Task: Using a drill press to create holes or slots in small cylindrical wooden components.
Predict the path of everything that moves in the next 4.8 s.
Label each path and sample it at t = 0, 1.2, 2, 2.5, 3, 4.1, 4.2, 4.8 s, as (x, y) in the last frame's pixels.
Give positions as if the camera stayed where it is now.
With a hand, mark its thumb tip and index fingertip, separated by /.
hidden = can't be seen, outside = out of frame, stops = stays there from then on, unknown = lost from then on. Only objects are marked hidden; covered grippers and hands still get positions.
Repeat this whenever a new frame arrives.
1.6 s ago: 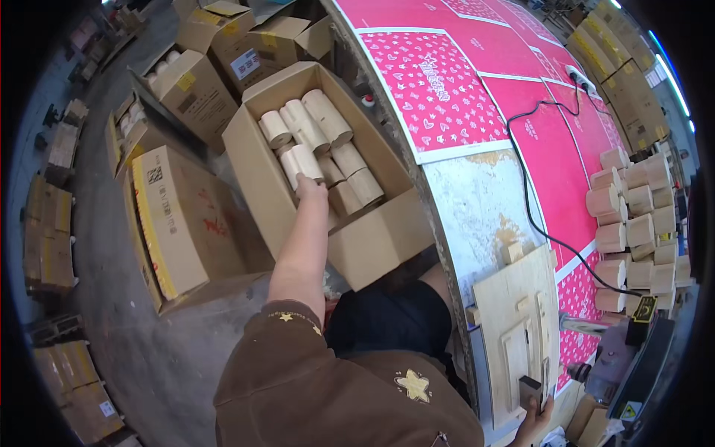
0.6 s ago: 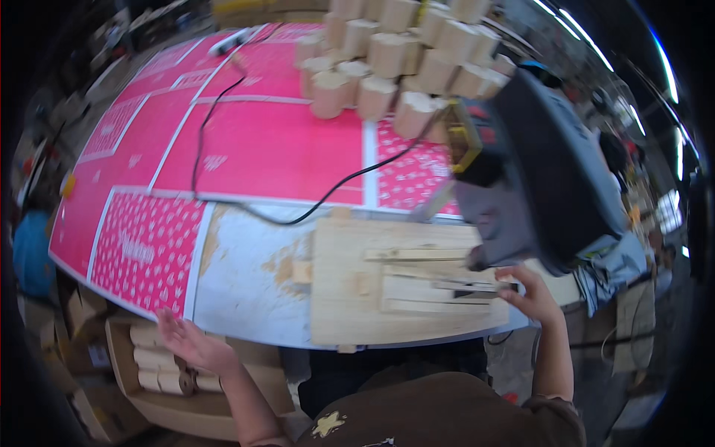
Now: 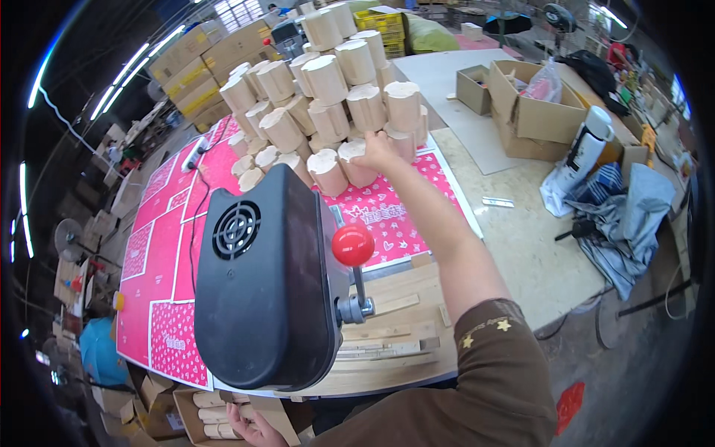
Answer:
wooden cylinder: (357, 163) (309, 409) (351, 360) (349, 331) (351, 329) (372, 326) stops
metal drilling guide: (385, 350) (385, 350) (385, 342) (375, 322) (382, 319) (403, 314) stops
wooden sliding cradle: (380, 355) (380, 355) (363, 355) (352, 355) (354, 356) (360, 366) (359, 367) (346, 375)
left hand: (253, 414)/(233, 404) (288, 410)/(269, 384) (341, 372)/(322, 341) (347, 362)/(324, 335) (342, 358)/(325, 333) (360, 355)/(348, 334) stops
right hand: (352, 162)/(363, 141) (373, 426)/(380, 367) (410, 342)/(403, 328) (401, 326)/(394, 310) (433, 170)/(443, 151) (371, 253)/(387, 241) (409, 334)/(414, 328) (401, 278)/(411, 270)

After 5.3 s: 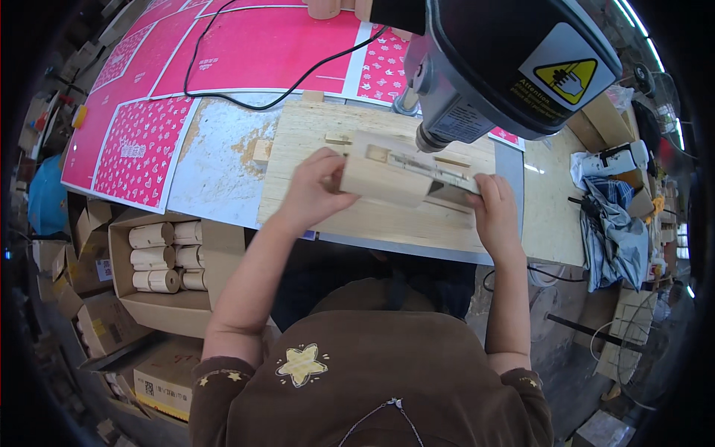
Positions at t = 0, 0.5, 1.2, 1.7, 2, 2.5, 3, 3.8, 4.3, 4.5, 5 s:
wooden cylinder: (387, 171) (319, 195) (399, 184) (392, 162) (392, 161) (392, 161) (422, 167) (417, 165) (409, 166) (354, 174) (348, 200)
metal drilling guide: (438, 177) (425, 204) (436, 186) (431, 162) (433, 162) (434, 164) (462, 169) (457, 168) (448, 167) (435, 179) (436, 198)
drill press lever with red knob: hidden hidden hidden hidden hidden (511, 192) (526, 185) (553, 172) hidden hidden hidden
wooden sliding cradle: (411, 203) (411, 203) (411, 203) (393, 192) (398, 191) (399, 191) (428, 198) (423, 195) (419, 198) (408, 217) (408, 217)
left hand: (355, 192)/(353, 170) (297, 181)/(284, 194) (376, 204)/(362, 183) (361, 197)/(353, 157) (357, 194)/(357, 155) (357, 194)/(355, 166) (386, 196)/(383, 163) (381, 197)/(379, 160) (380, 192)/(373, 170) (325, 196)/(321, 176) (332, 182)/(320, 198)
right hand: (471, 196)/(476, 178) (461, 215)/(467, 198) (463, 202)/(470, 184) (459, 177)/(465, 153) (621, 55)/(607, 44) (495, 189)/(490, 176) (591, 70)/(592, 59) (559, 178)/(553, 167) (462, 184)/(469, 164) (459, 191)/(467, 175) (461, 213)/(466, 193)

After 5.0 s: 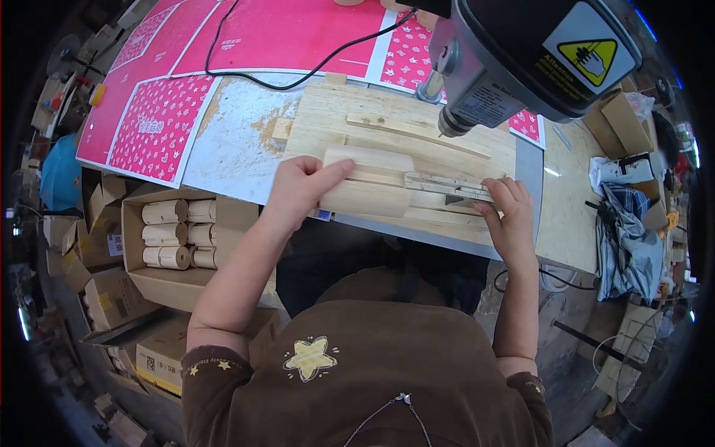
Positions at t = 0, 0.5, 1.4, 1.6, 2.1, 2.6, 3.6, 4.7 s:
wooden cylinder: (365, 182) (427, 148) (403, 142) (409, 141) (437, 150) (437, 148) (291, 165) (187, 223)
metal drilling guide: (455, 188) (464, 151) (448, 153) (452, 153) (476, 158) (476, 157) (473, 188) (478, 193)
drill press lever with red knob: hidden hidden (562, 169) (525, 171) (524, 170) (524, 169) hidden hidden
wooden sliding cradle: (425, 208) (426, 179) (412, 176) (417, 176) (442, 183) (442, 182) (425, 196) (425, 196)
left hand: (350, 162)/(337, 179) (393, 191)/(389, 145) (372, 179)/(371, 151) (373, 179)/(372, 151) (401, 185)/(400, 148) (399, 183)/(402, 146) (293, 164)/(289, 152) (202, 220)/(211, 218)
right hand: (479, 205)/(485, 185) (478, 172)/(485, 147) (570, 170)/(563, 152) (501, 175)/(502, 155) (634, 51)/(627, 45) (502, 177)/(501, 169) (496, 208)/(504, 188) (498, 205)/(510, 184)

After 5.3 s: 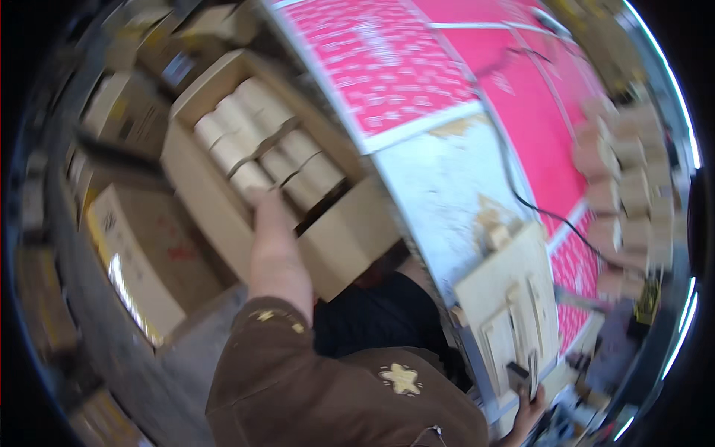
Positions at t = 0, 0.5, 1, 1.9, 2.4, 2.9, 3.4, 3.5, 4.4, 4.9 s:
wooden cylinder: (252, 182) (272, 194) stops
wooden cylinder: hidden (641, 325) (631, 282) (571, 446) (523, 347) (543, 366) (545, 337) (545, 337) (544, 337) (546, 347)
metal drilling guide: (525, 374) (526, 372) (527, 363) (527, 363) (520, 354) (525, 354) (535, 337) (540, 341) (533, 336) (535, 347)
drill press lever with red knob: hidden (616, 350) (616, 350) (616, 350) hidden hidden hidden hidden (547, 376) (546, 377)
wooden sliding cradle: (502, 352) (502, 352) (502, 352) (502, 352) (502, 352) (502, 352) (506, 334) (507, 335) (508, 337) (511, 350)
left hand: (274, 184)/(250, 190) (291, 108)/(295, 114) (161, 146)/(172, 149) (516, 428)/(551, 367) (517, 315)/(512, 273) (511, 350)/(520, 308) (496, 323)/(520, 300) (497, 322)/(520, 301) (497, 320)/(517, 303) (498, 332)/(524, 313)
right hand: (522, 391)/(529, 382) (521, 388)/(535, 376) (637, 269)/(647, 280) (496, 444)/(561, 411) (522, 373)/(536, 369) (524, 372)/(539, 368) (532, 356)/(549, 351) (544, 364)/(563, 358) (553, 387)/(560, 380) (635, 379)/(630, 377)

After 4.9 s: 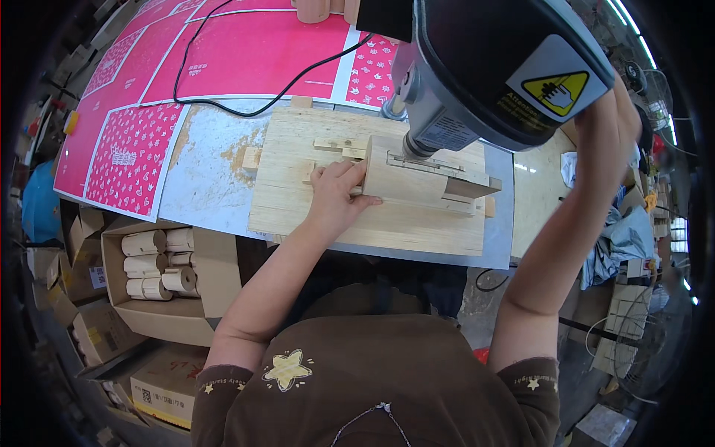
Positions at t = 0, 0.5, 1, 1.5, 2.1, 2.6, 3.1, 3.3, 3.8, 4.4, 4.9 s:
wooden cylinder: (406, 171) (407, 173) (403, 171) (319, 193) (357, 201) (392, 168) (381, 165) (377, 166) (380, 165) (406, 172) (406, 170)
metal drilling guide: (446, 172) (447, 174) (444, 171) (428, 192) (421, 202) (432, 167) (424, 167) (421, 169) (423, 169) (448, 173) (447, 173)
drill press lever with red knob: (500, 183) (500, 185) hidden hidden hidden hidden hidden hidden (507, 190) (521, 188) (534, 186)
wooden sliding cradle: (413, 202) (413, 204) (410, 201) (394, 209) (394, 209) (394, 201) (388, 197) (386, 198) (390, 198) (413, 203) (412, 203)
left hand: (375, 203)/(373, 163) (377, 204)/(374, 170) (376, 199)/(369, 174) (292, 214)/(283, 195) (339, 188)/(321, 203) (364, 208)/(354, 162) (348, 202)/(344, 169) (345, 203)/(344, 163) (346, 203)/(343, 173) (374, 206)/(371, 172) (373, 206)/(367, 177)
right hand: (581, 61)/(575, 71) (471, 198)/(470, 187) (549, 74)/(552, 58) (459, 206)/(467, 188) (447, 215)/(452, 197) (449, 185)/(453, 163) (585, 26)/(564, 15) (585, 83)/(582, 77) (482, 194)/(479, 181) (580, 147)/(565, 142) (531, 194)/(522, 184)

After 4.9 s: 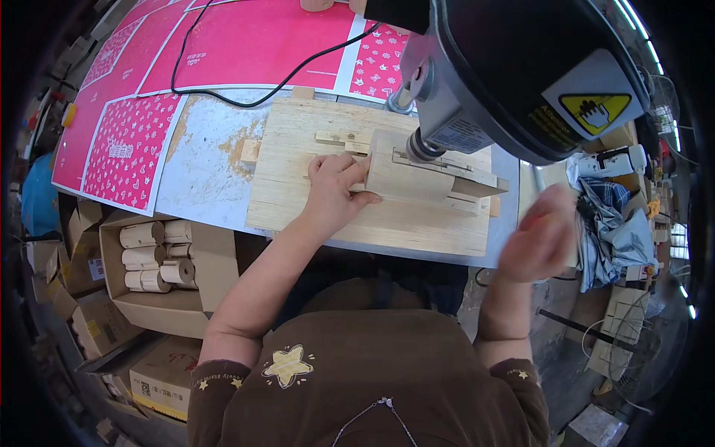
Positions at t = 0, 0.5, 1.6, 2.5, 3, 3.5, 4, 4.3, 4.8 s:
wooden cylinder: (410, 167) (408, 164) (406, 187) (383, 162) (382, 163) (414, 169) (411, 169) (413, 170) (400, 168)
metal drilling guide: (452, 170) (449, 167) (442, 187) (428, 166) (427, 167) (456, 172) (453, 172) (455, 171) (444, 169)
drill press lever with red knob: (541, 188) hidden hidden hidden (504, 184) (503, 184) (503, 184) hidden hidden
wooden sliding cradle: (416, 200) (417, 199) (406, 220) (391, 196) (390, 196) (417, 203) (415, 201) (416, 202) (404, 198)
left hand: (375, 202)/(370, 172) (374, 195)/(370, 168) (375, 226)/(370, 179) (347, 196)/(345, 160) (345, 199)/(345, 164) (375, 201)/(377, 165) (373, 200)/(377, 163) (375, 200)/(377, 165) (374, 199)/(364, 170)
right hand: (541, 201)/(533, 190) (465, 186)/(472, 159) (459, 203)/(468, 183) (604, 82)/(600, 73) (484, 193)/(480, 179) (604, 57)/(593, 66) (481, 193)/(477, 182) (621, 148)/(604, 138) (471, 199)/(473, 175)

